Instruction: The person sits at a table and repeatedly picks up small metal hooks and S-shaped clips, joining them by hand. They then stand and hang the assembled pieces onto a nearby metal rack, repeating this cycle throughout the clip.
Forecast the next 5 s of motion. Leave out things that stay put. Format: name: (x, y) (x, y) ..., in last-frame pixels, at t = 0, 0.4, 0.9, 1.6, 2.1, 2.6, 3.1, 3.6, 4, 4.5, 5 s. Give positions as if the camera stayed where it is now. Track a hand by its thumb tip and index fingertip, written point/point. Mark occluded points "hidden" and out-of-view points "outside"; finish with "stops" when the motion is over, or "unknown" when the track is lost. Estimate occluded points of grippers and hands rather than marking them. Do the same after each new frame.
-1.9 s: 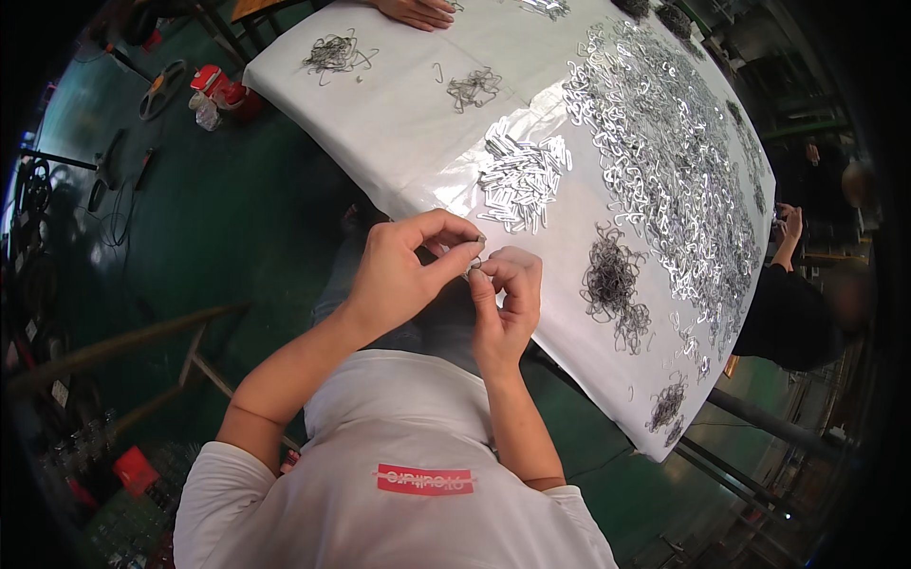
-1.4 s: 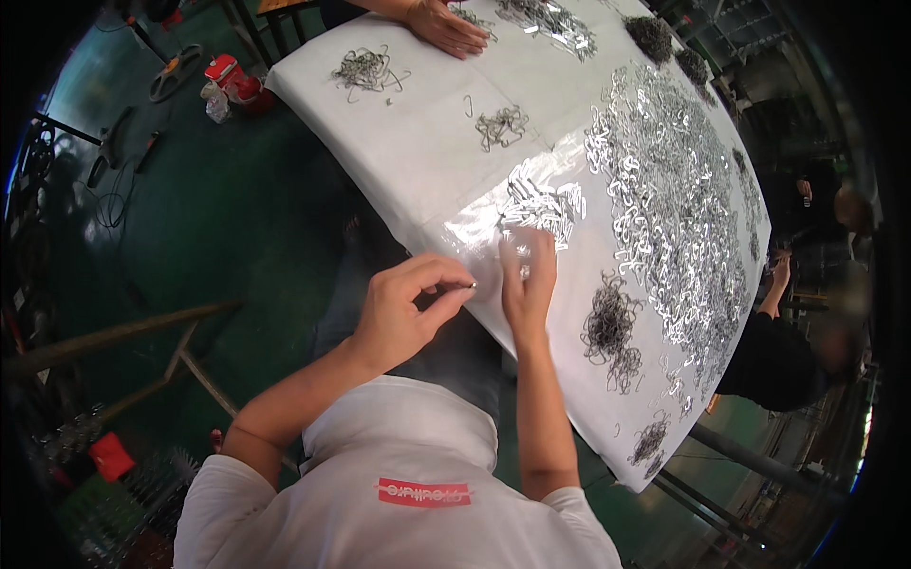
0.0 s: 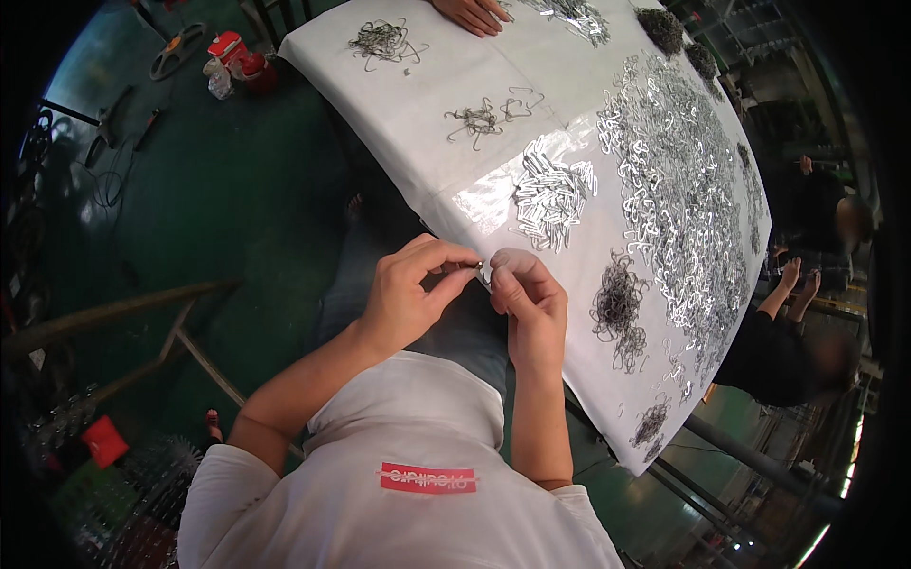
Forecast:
chain of metal hooks and clips: (474, 267) (490, 281) (503, 306) (500, 275) (473, 258) (464, 266) (487, 275) (492, 292) (504, 304) (498, 281) (491, 261)
flat silver clip: (480, 266) (491, 281) (503, 307) hidden hidden hidden hidden hidden hidden hidden hidden
thin wire hook: (488, 277) (506, 283) (515, 312) (501, 280) hidden hidden hidden hidden hidden hidden hidden
flat silver clip: hidden hidden hidden (506, 264) (479, 259) (476, 265) (490, 274) (499, 293) (507, 307) hidden hidden
thin wire hook: hidden hidden hidden hidden hidden (519, 104) (508, 285) (516, 294) (521, 309) (505, 280) hidden
left hand: (467, 272)/(473, 256) (477, 280)/(488, 256) (512, 225)/(519, 219) (495, 269)/(499, 253) (469, 268)/(471, 254) (466, 272)/(469, 258) (477, 279)/(480, 268) (470, 265)/(479, 249) (507, 232)/(508, 227) (500, 260)/(503, 254) (476, 269)/(481, 256)
right hand: (498, 271)/(497, 269) (501, 284)/(508, 279) (507, 314)/(516, 312) (494, 282)/(505, 283) (544, 145)/(545, 139) (526, 107)/(529, 103) (510, 279)/(513, 278) (508, 299)/(511, 295) (514, 313)/(517, 312) (499, 287)/(506, 282) (497, 269)/(502, 259)

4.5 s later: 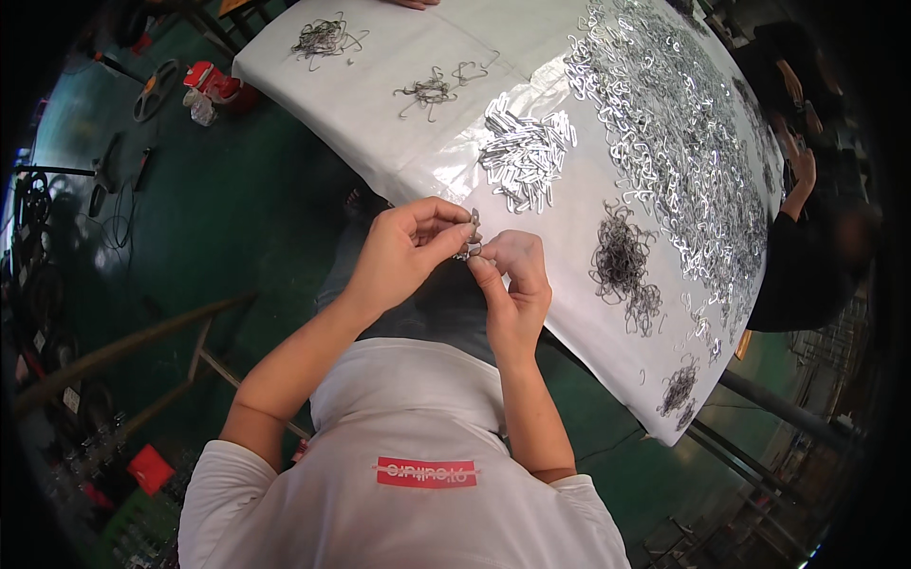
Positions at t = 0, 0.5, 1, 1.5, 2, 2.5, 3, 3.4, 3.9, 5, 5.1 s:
chain of metal hooks and clips: (468, 253) (453, 234) (439, 241) (443, 254) (465, 266) (465, 279) (455, 273) (448, 264) (449, 242) (431, 241) (432, 243)
flat silver clip: (474, 223) (456, 232) (442, 241) (453, 250) (468, 264) (467, 281) hidden hidden hidden hidden hidden
thin wire hook: hidden hidden (495, 74) (487, 247) (481, 263) (482, 278) (472, 270) (457, 260) (450, 245) hidden hidden
flat silver clip: hidden hidden hidden hidden hidden hidden hidden (470, 176) (453, 224) (437, 238) (437, 241)
thin wire hook: hidden hidden hidden hidden hidden hidden hidden hidden hidden (481, 173) (473, 199)
left hand: (466, 231)/(471, 224) (439, 244)/(442, 230) (433, 253)/(434, 238) (440, 262)/(441, 248) (452, 267)/(456, 254) (504, 193)/(511, 191) (497, 193)/(504, 187) (469, 180)/(468, 175) (443, 230)/(444, 219) (426, 250)/(426, 235) (427, 252)/(427, 237)
right hand: (470, 260)/(477, 254) (469, 241)/(474, 229) (507, 74)/(505, 66) (498, 219)/(493, 217) (480, 261)/(483, 259) (475, 283)/(481, 279) (467, 278)/(471, 274) (454, 266)/(458, 262) (444, 252)/(451, 248) (486, 168)/(483, 173) (482, 189)/(478, 191)

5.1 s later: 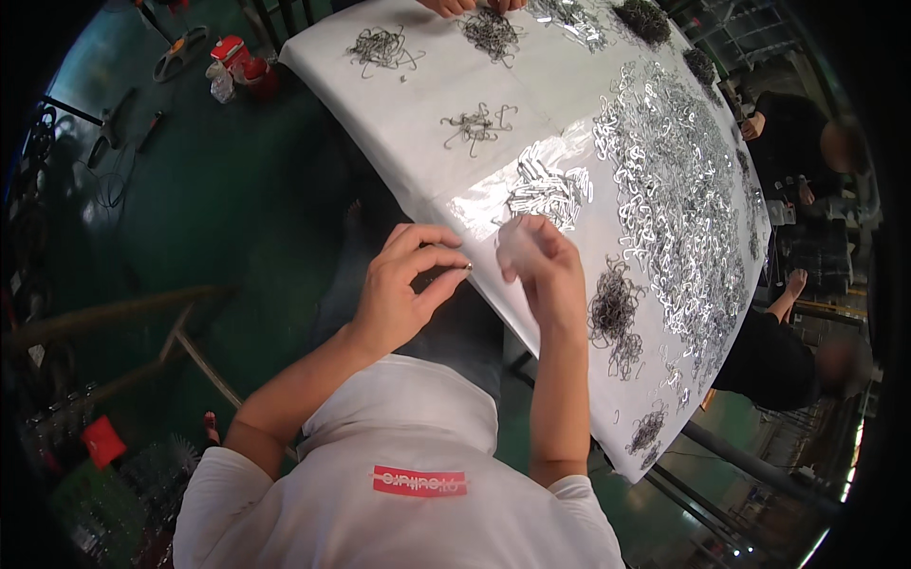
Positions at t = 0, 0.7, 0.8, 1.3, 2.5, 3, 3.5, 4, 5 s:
chain of metal hooks and clips: (463, 267) (476, 273) (480, 275) (476, 286) (477, 250) (448, 243) (457, 238) (461, 259) (485, 286)
flat silver clip: (468, 266) (477, 270) (481, 274) (481, 289) hidden hidden hidden hidden hidden
thin wire hook: (505, 233) (488, 274) (495, 274) (496, 288) (477, 254) hidden hidden hidden hidden
flat silver clip: hidden hidden hidden hidden (481, 240) (478, 246) (474, 252) (470, 257) (483, 283)
thin wire hook: hidden hidden hidden hidden hidden hidden (529, 143) (503, 242) (499, 288)
left hand: (456, 274)/(460, 261) (462, 277)/(468, 266) (466, 280)/(473, 267) (493, 218)/(497, 214) (470, 246)/(472, 230) (453, 252)/(449, 238) (459, 253)/(456, 241) (462, 268)/(462, 254) (463, 280)/(471, 268)
right hand: (516, 226)/(510, 227) (494, 265)/(497, 264) (493, 272)/(498, 272) (490, 292)/(495, 292) (472, 259)/(478, 253) (504, 114)/(514, 118) (531, 122)/(524, 129) (508, 248)/(504, 241) (492, 288)/(495, 287)

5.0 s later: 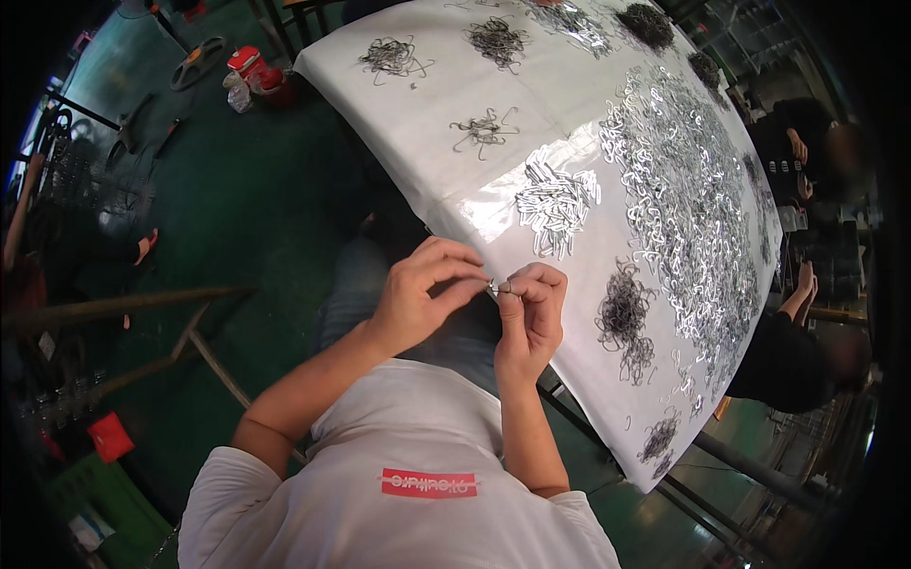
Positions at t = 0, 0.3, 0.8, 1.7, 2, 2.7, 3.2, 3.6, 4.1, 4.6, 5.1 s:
chain of metal hooks and clips: (492, 287) (487, 295) (480, 305) (486, 271) (468, 259) (460, 266) (474, 266) (493, 278) (471, 304) (474, 300) (480, 274)
thin wire hook: (505, 289) (508, 298) (518, 296) (487, 276) hidden hidden hidden hidden hidden hidden hidden
flat silver clip: hidden hidden hidden (487, 262) (472, 259) (476, 263) (478, 264) (493, 276) (479, 310) hidden hidden
thin wire hook: hidden hidden hidden hidden hidden (536, 174) (489, 276) (506, 278) (493, 312) (489, 300) (477, 281)
flat silver clip: hidden hidden hidden hidden hidden hidden hidden hidden hidden (504, 242) (481, 265)
left hand: (472, 283)/(479, 270) (517, 214)/(518, 207) (530, 214)/(534, 204) (471, 266)/(474, 252) (465, 267)/(467, 254) (469, 271)/(469, 260) (468, 275)/(471, 260) (473, 276)/(481, 264) (526, 220)/(523, 208) (496, 251)/(495, 242) (466, 274)/(469, 258)
right hand: (499, 289)/(502, 288) (503, 301)/(507, 299) (515, 298)/(514, 298) (481, 273)/(486, 265) (527, 126)/(517, 115) (537, 169)/(537, 166) (494, 272)/(498, 268) (501, 282)/(506, 281) (484, 316)/(492, 314) (483, 304)/(491, 301) (467, 288)/(474, 282)

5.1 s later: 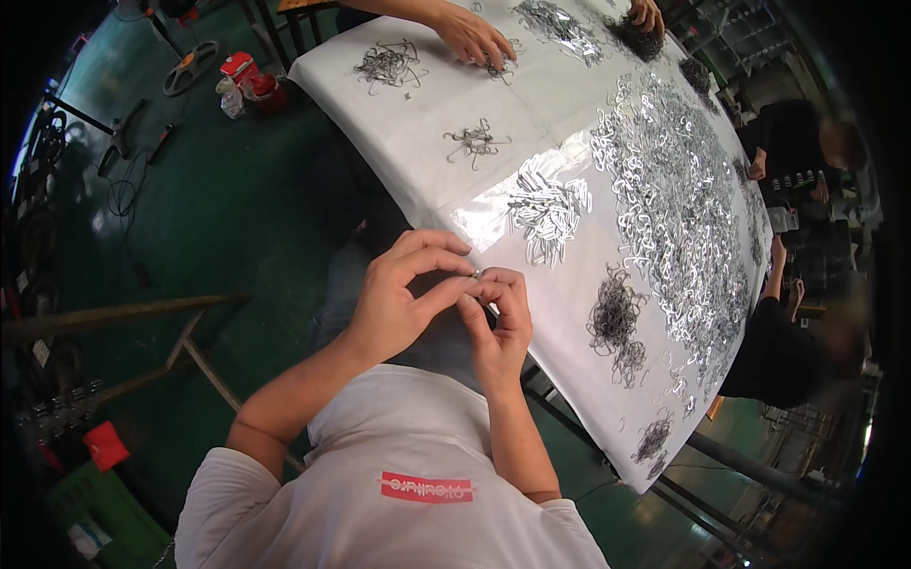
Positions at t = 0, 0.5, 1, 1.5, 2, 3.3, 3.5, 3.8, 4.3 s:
chain of metal hooks and clips: (474, 283) (424, 256) (401, 240) (320, 220) (144, 210) hidden hidden hidden hidden
flat silver clip: (475, 275) (429, 248) (389, 205) (285, 171) (125, 223) hidden hidden hidden hidden
thin wire hook: hidden (486, 150) (496, 141) (281, 147) (128, 198) hidden hidden hidden hidden
left hand: (461, 284)/(463, 267) (421, 261)/(420, 247) (386, 218)/(383, 206) (285, 190)/(276, 177) (135, 230)/(120, 232) (340, 403)/(333, 407) (341, 401)/(335, 406) (343, 400)/(336, 408) (346, 393)/(340, 401)
right hand: (462, 297)/(468, 291) (493, 156)/(494, 151) (496, 138)/(491, 139) (290, 152)/(293, 158) (129, 196)/(133, 195) unknown

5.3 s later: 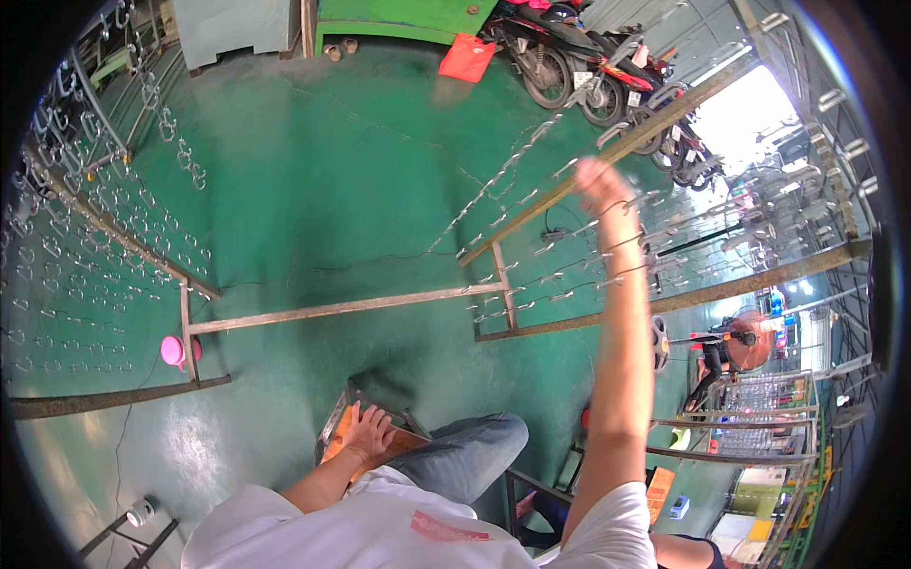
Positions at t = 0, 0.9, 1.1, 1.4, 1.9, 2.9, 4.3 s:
left hand: (392, 435)/(386, 418) (393, 437)/(387, 422) (393, 438)/(386, 423) (392, 439)/(386, 424) (388, 440)/(383, 423) (379, 430)/(375, 415) outside
right hand: (586, 172)/(581, 162) (430, 231)/(432, 220) (429, 231)/(431, 221) (438, 235)/(441, 228) (459, 248)/(462, 240) (507, 302)/(506, 295) outside

